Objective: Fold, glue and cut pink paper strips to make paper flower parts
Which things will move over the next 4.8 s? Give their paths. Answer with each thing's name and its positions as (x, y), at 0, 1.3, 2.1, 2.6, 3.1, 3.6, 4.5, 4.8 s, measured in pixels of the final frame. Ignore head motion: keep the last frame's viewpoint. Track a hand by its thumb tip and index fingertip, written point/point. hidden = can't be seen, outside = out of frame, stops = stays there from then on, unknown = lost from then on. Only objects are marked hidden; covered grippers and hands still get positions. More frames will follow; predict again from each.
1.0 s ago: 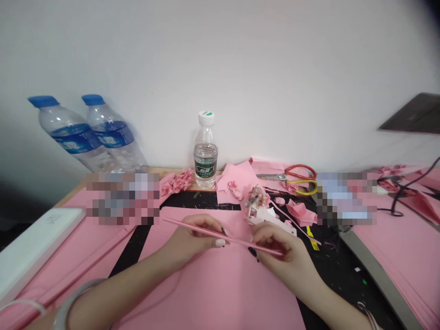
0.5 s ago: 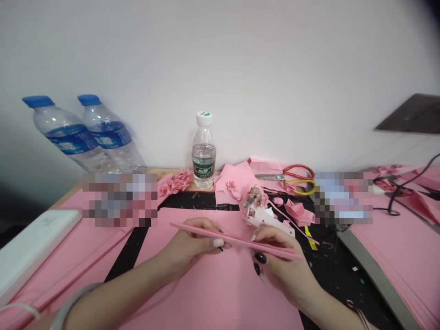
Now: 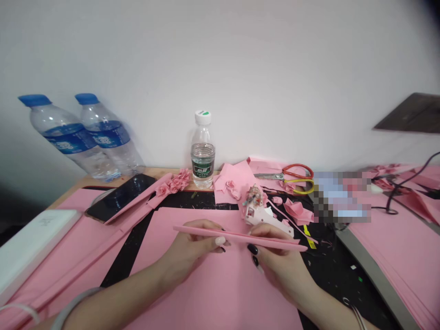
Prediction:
folded pink paper strip: (239, 238) (248, 249) (246, 242) (241, 236) (237, 231) (234, 227) (229, 221) (229, 220)
left hand: (227, 240)/(223, 238) (233, 251)/(229, 249) (228, 244)/(221, 241) (225, 239)/(217, 235) (220, 234)/(213, 229) (217, 229)/(211, 225) (211, 223)/(205, 219) (210, 223)/(203, 218)
right hand: (248, 247)/(250, 240) (246, 251)/(247, 249) (251, 243)/(260, 245) (256, 240)/(266, 242) (259, 238)/(271, 240) (261, 234)/(270, 236) (269, 226)/(276, 229) (272, 225)/(279, 225)

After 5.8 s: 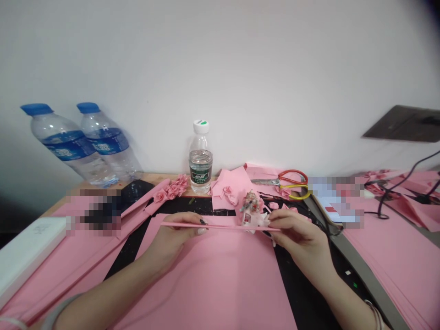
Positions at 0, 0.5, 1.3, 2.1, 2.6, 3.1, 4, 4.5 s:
folded pink paper strip: (221, 226) (218, 229) (215, 264) (209, 249) (192, 245) (200, 222) (205, 226) (195, 220)
red and yellow handled scissors: (279, 183) (279, 183) (279, 183) (280, 182) (308, 171) (330, 185) (259, 243) (265, 246)
left hand: (206, 230)/(200, 226) (212, 234)/(215, 227) (211, 271)/(231, 264) (215, 243)/(208, 262) (206, 238)/(213, 239) (206, 227)/(205, 227) (212, 229)/(209, 239) (205, 220)/(208, 237)
right hand: (270, 229)/(268, 230) (265, 230)/(269, 237) (268, 235)/(266, 230) (292, 184)/(291, 180) (333, 180)/(328, 179) (313, 195)/(328, 206) (240, 264)/(253, 255) (254, 264)/(260, 245)

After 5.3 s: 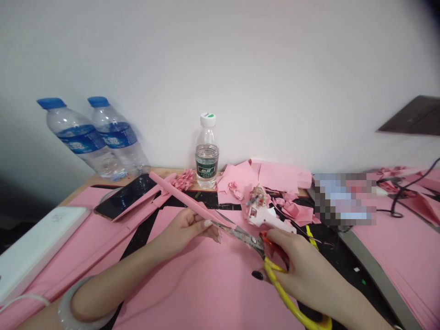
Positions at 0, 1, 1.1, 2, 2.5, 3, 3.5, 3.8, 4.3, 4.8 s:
folded pink paper strip: (196, 208) (198, 209) (198, 210) (199, 215) (198, 218) (198, 219) (198, 220) (198, 219) (192, 222) (196, 218)
left hand: (214, 220)/(217, 226) (214, 219)/(213, 225) (214, 220)/(213, 226) (217, 226)/(217, 229) (219, 232)/(221, 235) (221, 230)/(219, 236) (219, 231)/(219, 233) (219, 231)/(220, 234) (221, 247)/(226, 245) (228, 243)/(231, 245)
right hand: (275, 262)/(277, 262) (275, 267)/(282, 267) (270, 271)/(278, 264) (262, 276)/(274, 262) (260, 275)/(278, 264) (263, 268)/(284, 265) (265, 272)/(272, 257) (263, 274)/(273, 258) (255, 278)/(270, 263) (261, 268)/(277, 264)

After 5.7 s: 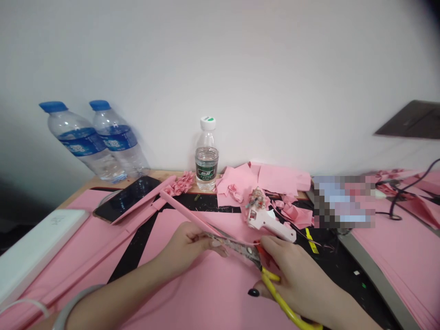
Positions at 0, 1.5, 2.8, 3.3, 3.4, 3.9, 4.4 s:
folded pink paper strip: (199, 224) (204, 236) hidden (190, 221) (189, 218) (204, 216) (205, 223)
red and yellow handled scissors: (258, 258) (252, 265) (266, 237) (268, 241) (268, 239) (269, 238) (267, 242)
left hand: (225, 243)/(226, 246) (235, 262)/(240, 265) unknown
right hand: (262, 281)/(273, 269) (250, 287)/(266, 275) (271, 254)/(259, 244) (260, 254)/(271, 262) (259, 250)/(274, 262) (261, 249)/(275, 259) (256, 253)/(273, 261)

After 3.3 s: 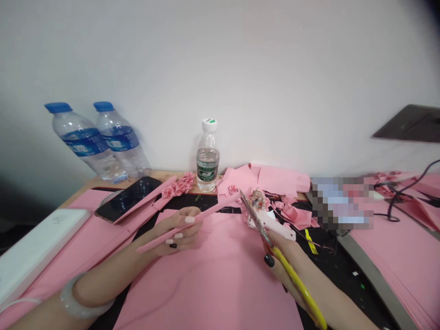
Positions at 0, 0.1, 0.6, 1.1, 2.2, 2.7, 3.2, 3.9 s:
folded pink paper strip: (191, 221) (190, 218) (205, 216) (206, 224) (206, 228) (206, 230) (206, 230) (208, 225)
red and yellow handled scissors: (267, 241) (268, 239) (269, 238) (267, 242) (265, 255) (265, 255) (265, 254) (270, 250)
left hand: (196, 220)/(187, 225) (196, 216)/(193, 217) (209, 213)/(203, 235) (211, 223)/(204, 241) (225, 212)/(213, 228) (224, 213)/(213, 227) (222, 212)/(212, 226) (224, 209)/(217, 226)
right hand: (260, 254)/(271, 262) (259, 250)/(274, 262) (261, 248)/(274, 259) (256, 253)/(273, 261) (247, 264)/(260, 261) (246, 264)/(260, 268) (251, 265)/(271, 272) (262, 261)/(256, 243)

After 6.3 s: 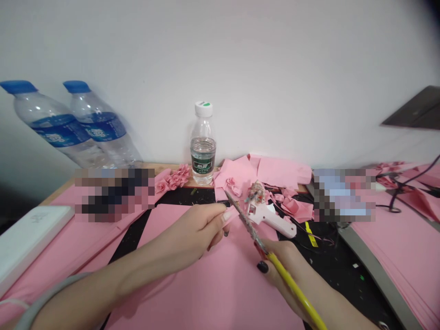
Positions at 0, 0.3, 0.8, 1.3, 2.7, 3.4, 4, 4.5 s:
folded pink paper strip: (224, 219) (225, 217) (227, 217) (227, 216) (227, 217) (226, 218) (219, 225) (232, 249)
red and yellow handled scissors: (263, 249) (270, 239) (267, 248) (267, 249) (266, 250) (264, 250) (264, 248) (279, 222)
left hand: (232, 210)/(215, 236) (230, 210)/(215, 237) (234, 212)/(224, 243) (233, 210)/(221, 240) (231, 211)/(223, 238) (233, 209)/(223, 238) (234, 208)/(220, 236) (223, 191)/(216, 206)
right hand: (254, 261)/(268, 275) (261, 267)/(259, 252) (262, 274)/(249, 237) (264, 279)/(249, 238) (263, 277)/(255, 257) (257, 265)/(268, 277) (252, 259)/(276, 269) (253, 252)/(265, 248)

